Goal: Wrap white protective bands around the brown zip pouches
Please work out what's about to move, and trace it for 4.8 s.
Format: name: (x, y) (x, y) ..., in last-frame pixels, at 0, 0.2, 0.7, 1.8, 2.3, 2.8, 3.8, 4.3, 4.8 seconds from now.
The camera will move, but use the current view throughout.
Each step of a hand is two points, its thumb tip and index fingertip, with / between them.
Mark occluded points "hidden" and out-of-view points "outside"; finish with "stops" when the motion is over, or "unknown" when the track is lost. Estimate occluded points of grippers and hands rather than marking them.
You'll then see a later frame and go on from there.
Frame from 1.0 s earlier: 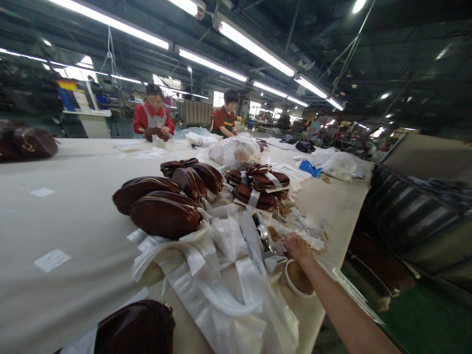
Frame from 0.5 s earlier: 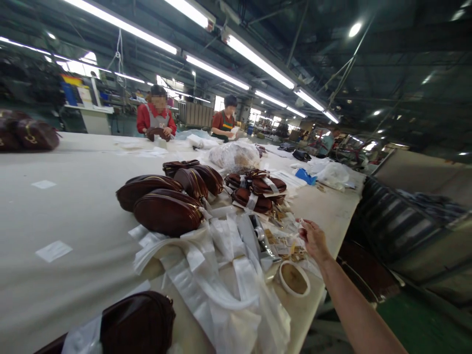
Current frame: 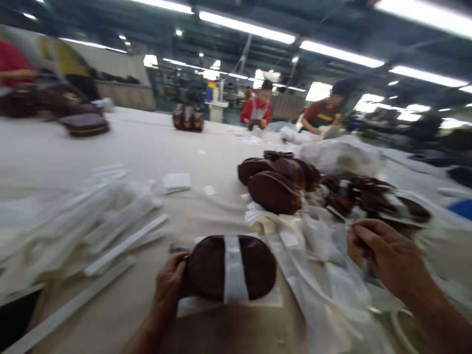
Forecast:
brown zip pouch with white band: (231, 263) (233, 271) (218, 271) (217, 271) (219, 271) (216, 271) (220, 273) stops
small clear plastic sleeve: (354, 239) (242, 236) (184, 243) (179, 261) (181, 257) (180, 257) (176, 255) stops
right hand: (350, 229)/(350, 231) (248, 232)/(250, 235) (184, 236)/(190, 240) (184, 251)/(187, 257) (179, 246)/(184, 252) (181, 251)/(184, 256) (182, 255)/(184, 260) stops

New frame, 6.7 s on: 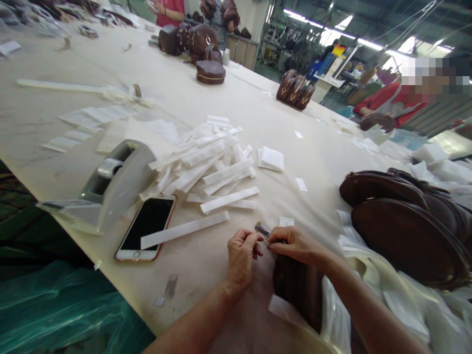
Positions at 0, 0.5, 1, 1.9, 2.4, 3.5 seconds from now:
brown zip pouch with white band: (323, 302) (323, 302) (324, 302) (323, 296) (327, 299) (341, 310)
small clear plastic sleeve: (263, 232) (263, 231) (262, 230) (258, 227) (254, 227) (268, 236)
left hand: (257, 235)/(260, 240) (268, 243)/(270, 243) (269, 244)/(265, 245) (265, 243)/(260, 234) (261, 241)/(257, 234) (273, 241)/(256, 211)
right hand: (271, 249)/(268, 253) (271, 246)/(270, 252) (275, 246)/(269, 246) (263, 226)/(270, 224) (256, 233)/(257, 225) (281, 238)/(275, 242)

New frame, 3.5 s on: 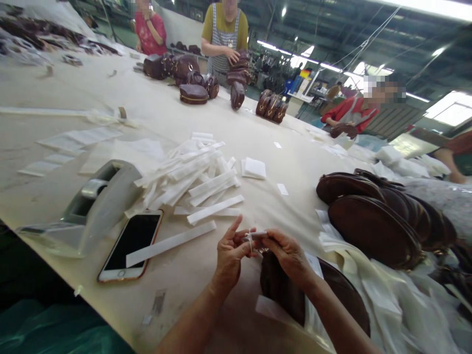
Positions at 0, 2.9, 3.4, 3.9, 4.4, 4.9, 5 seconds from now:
brown zip pouch with white band: (313, 295) outside stops
brown zip pouch: hidden (369, 222) (368, 288) (338, 322) (355, 326) (333, 311) (315, 300)
right hand: (262, 239)/(258, 243) (382, 225)/(384, 220) (376, 311)/(352, 303) (375, 331)/(358, 305) (360, 333)/(360, 306) (332, 299)/(331, 282) (333, 303)/(332, 283)

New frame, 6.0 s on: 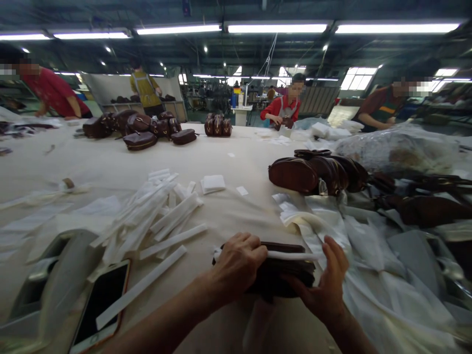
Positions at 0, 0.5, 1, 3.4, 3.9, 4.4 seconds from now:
narrow white protective strip: (277, 256) (268, 255) (266, 255) (261, 263) stops
wide white protective band: hidden hidden hidden (351, 264) (346, 248) (354, 242)
left hand: (263, 251)/(265, 257) (263, 257)/(266, 252) (266, 271)/(262, 251) (253, 261)/(258, 252) unknown
right hand: (286, 269)/(319, 242) (281, 272)/(278, 253) (279, 268)/(275, 249) (323, 219)/(328, 223) (322, 209)/(323, 213) (340, 202)/(337, 205)

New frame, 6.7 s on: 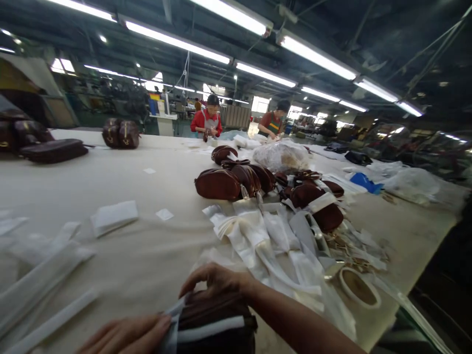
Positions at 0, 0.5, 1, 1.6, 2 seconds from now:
brown zip pouch: (199, 326) (188, 327) (186, 325) (184, 328) (184, 332)
wide white protective band: (174, 323) (181, 353) (185, 322) (185, 328) (186, 329)
right hand: (190, 303)/(185, 298) outside outside/(222, 333) (185, 273)/(179, 276) (191, 315)/(170, 324)

